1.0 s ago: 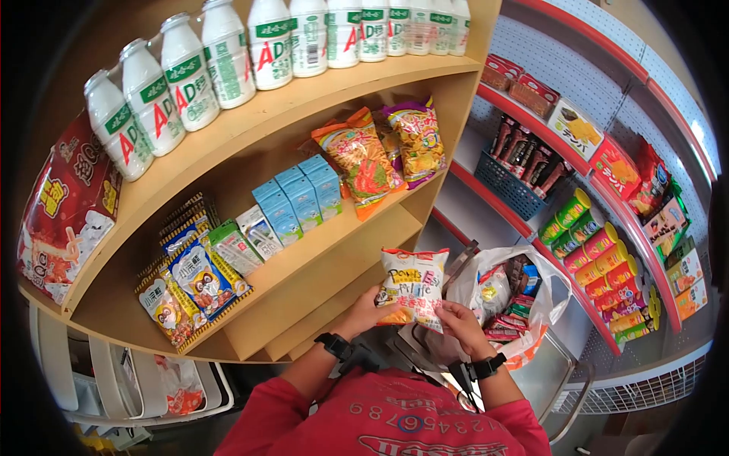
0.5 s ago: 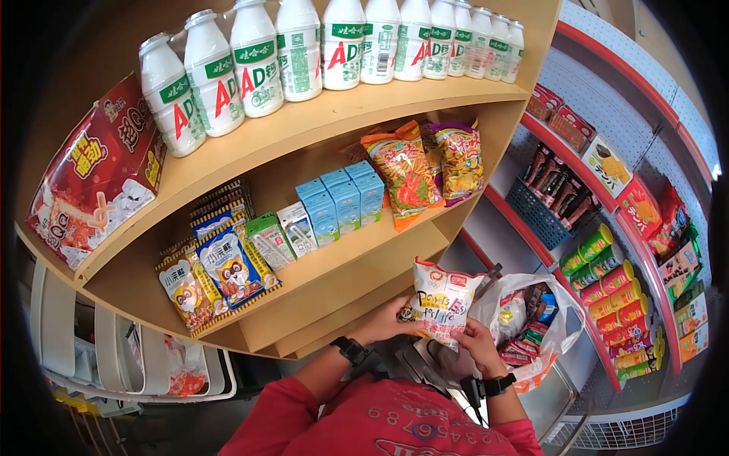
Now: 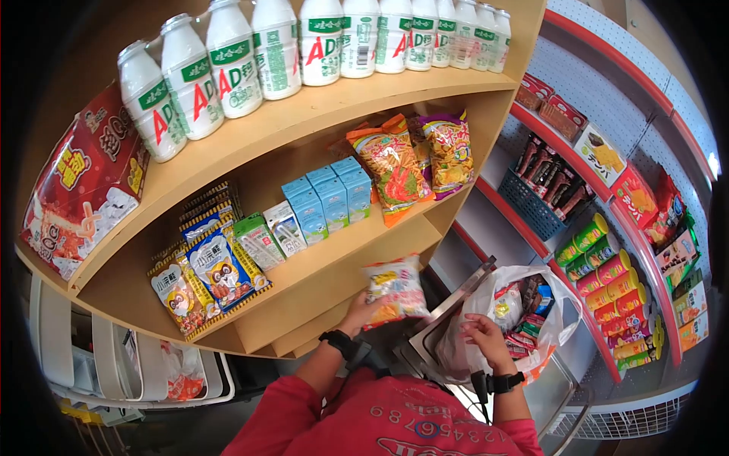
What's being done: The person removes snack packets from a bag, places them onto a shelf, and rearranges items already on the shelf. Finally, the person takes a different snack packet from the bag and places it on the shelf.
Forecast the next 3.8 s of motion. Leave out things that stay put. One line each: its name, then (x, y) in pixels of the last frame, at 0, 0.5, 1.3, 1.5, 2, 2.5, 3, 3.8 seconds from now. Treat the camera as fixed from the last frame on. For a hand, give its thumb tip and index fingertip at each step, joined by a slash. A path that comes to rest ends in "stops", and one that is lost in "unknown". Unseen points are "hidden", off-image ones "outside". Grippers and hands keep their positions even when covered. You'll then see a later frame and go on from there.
white snack packet with colorful lettering: (394, 291) (371, 283) (374, 270) (364, 269) (362, 270) (367, 267) (363, 270) (360, 261)
left hand: (386, 300)/(384, 295) (360, 288)/(360, 287) (367, 277)/(362, 271) (358, 270)/(349, 263) (354, 269)/(346, 266) (361, 272)/(350, 262) (354, 277)/(343, 265) (351, 273)/(333, 266)
right hand: (466, 328)/(465, 317) (512, 339)/(510, 333) (516, 350)/(515, 345) (515, 347)/(513, 344) (514, 356)/(513, 354) (512, 357)/(512, 355) (515, 355)/(514, 353) (520, 359)/(520, 357)

